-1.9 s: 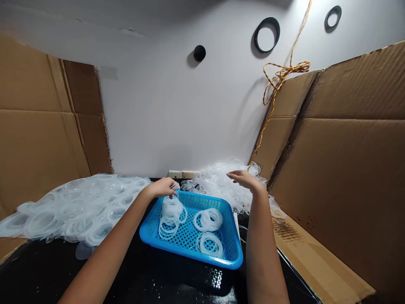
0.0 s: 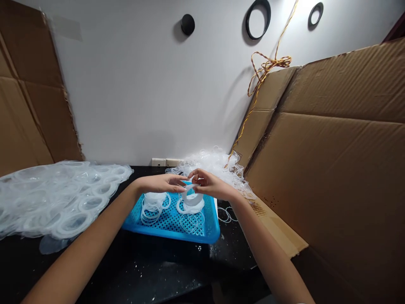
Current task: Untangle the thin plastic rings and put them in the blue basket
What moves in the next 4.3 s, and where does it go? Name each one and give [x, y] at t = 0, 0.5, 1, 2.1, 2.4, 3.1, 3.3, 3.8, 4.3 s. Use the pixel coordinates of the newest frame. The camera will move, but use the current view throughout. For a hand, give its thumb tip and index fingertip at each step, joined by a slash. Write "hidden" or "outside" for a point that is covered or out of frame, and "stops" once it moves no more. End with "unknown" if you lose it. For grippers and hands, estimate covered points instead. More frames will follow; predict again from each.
bunch of translucent white plastic rings: [192, 193] [185, 164] [188, 171] [193, 174] [189, 176] [182, 174] [183, 173] [187, 171] [175, 164]
left hand: [185, 191]/[192, 180] [191, 168]/[181, 143] [192, 163]/[191, 141] [192, 167]/[198, 181] [198, 175]/[205, 184] [194, 169]/[197, 172] [190, 159]/[199, 166] [189, 160]/[199, 164] [181, 156]/[188, 157]
right hand: [193, 190]/[188, 180] [191, 158]/[182, 157] [184, 167]/[175, 158] [186, 153]/[180, 151] [179, 169]/[169, 161] [186, 161]/[173, 156] [189, 158]/[181, 157] [196, 158]/[180, 147] [205, 178]/[193, 178]

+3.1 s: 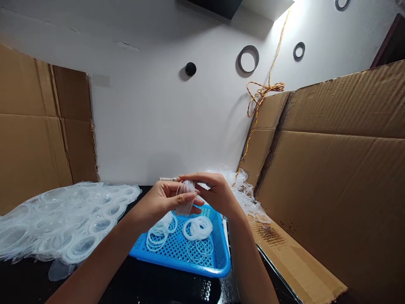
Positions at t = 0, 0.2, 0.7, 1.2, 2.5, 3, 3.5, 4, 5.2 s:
bunch of translucent white plastic rings: [185, 198] [187, 196] [190, 194] [180, 187] [189, 203] [184, 202] [191, 210] [192, 209] [195, 204]
small bunch of thin white plastic rings: hidden hidden hidden [213, 208] [201, 255] stops
left hand: [196, 192]/[200, 195] [192, 183]/[201, 189] [192, 184]/[201, 187] [185, 179]/[192, 180] [194, 194]/[200, 204] [191, 193]/[196, 195] [195, 214]/[206, 199] [187, 194]/[211, 194] [166, 164]/[213, 181]
right hand: [189, 184]/[178, 179] [193, 181]/[185, 180] [199, 180]/[184, 171] [209, 200]/[198, 200] [189, 187]/[172, 174] [189, 194]/[179, 179] [190, 196]/[178, 185] [195, 189]/[184, 185] [180, 197]/[188, 202]

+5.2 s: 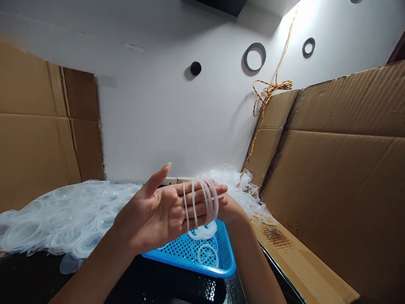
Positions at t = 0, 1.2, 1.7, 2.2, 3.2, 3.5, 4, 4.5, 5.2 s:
bunch of translucent white plastic rings: [202, 203] [205, 217] [197, 218] [185, 232] [194, 185] [192, 183] [192, 181] [186, 193] [181, 185]
left hand: [174, 163]/[221, 181] [204, 249]/[215, 257] [194, 249]/[215, 259] [176, 265]/[202, 280] [184, 174]/[183, 162] [185, 185]/[182, 160] [193, 196]/[195, 163] [191, 197]/[197, 176] [174, 176]/[184, 158]
right hand: [187, 197]/[194, 202] [200, 195]/[195, 189] [195, 194]/[188, 189] [212, 224]/[190, 200] [199, 177]/[191, 158] [210, 175]/[195, 157] [211, 174]/[194, 159] [199, 186]/[183, 172] [186, 205]/[191, 157]

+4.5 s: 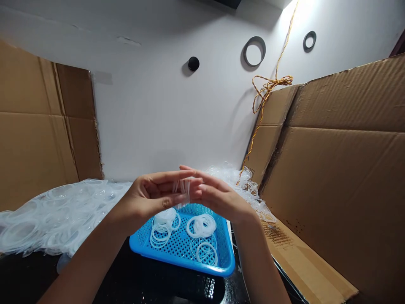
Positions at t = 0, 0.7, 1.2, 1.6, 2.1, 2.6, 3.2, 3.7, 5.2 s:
bunch of translucent white plastic rings: [182, 192] [177, 183] [178, 184] [180, 184] [179, 184] [177, 173] [180, 173] [181, 173] [178, 184]
left hand: [187, 196]/[194, 173] [170, 174]/[180, 155] [178, 173]/[179, 153] [176, 181]/[181, 151] [173, 189]/[180, 149] [162, 179]/[180, 150] [170, 181]/[182, 149] [179, 180]/[183, 151] [183, 174]/[185, 162]
right hand: [196, 184]/[179, 170] [182, 204]/[188, 154] [186, 203]/[186, 156] [190, 191]/[187, 155] [191, 191]/[187, 155] [180, 194]/[177, 191] [178, 190]/[176, 186] [181, 188]/[181, 190] [218, 161]/[217, 164]

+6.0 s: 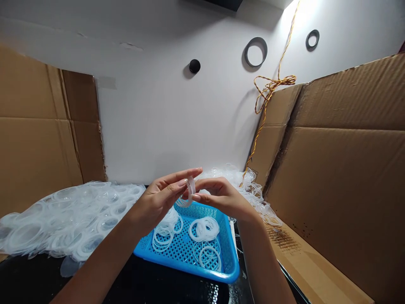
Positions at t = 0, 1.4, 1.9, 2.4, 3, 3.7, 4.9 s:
left hand: [188, 180]/[200, 171] [191, 185]/[189, 163] [190, 184]/[188, 163] [189, 183]/[188, 162] [188, 178]/[190, 162] [190, 181]/[191, 162] [185, 177]/[187, 163]
right hand: [191, 197]/[184, 198] [195, 200]/[180, 201] [194, 202]/[181, 201] [196, 202]/[181, 199] [192, 197]/[183, 197] [219, 170]/[218, 171] [190, 192]/[182, 202]

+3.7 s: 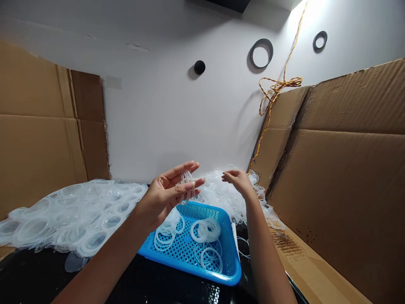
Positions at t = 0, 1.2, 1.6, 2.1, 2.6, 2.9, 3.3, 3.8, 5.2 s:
bunch of translucent white plastic rings: [187, 187] [185, 189] [186, 189] [186, 189] [188, 186] [189, 186] [188, 188] [188, 189] [199, 189]
left hand: [195, 182]/[196, 163] [190, 177]/[192, 164] [189, 179]/[190, 162] [186, 177]/[191, 163] [183, 175]/[197, 165] [184, 175]/[196, 165] [189, 178]/[196, 164] [195, 191]/[198, 166] [199, 195]/[203, 175]
right hand: [222, 171]/[221, 173] [194, 192]/[187, 203] [196, 191]/[185, 192] [196, 196]/[183, 182] [182, 195]/[180, 199] [185, 198]/[180, 204] [187, 198]/[181, 207] [191, 189]/[187, 200] [205, 184]/[194, 177]

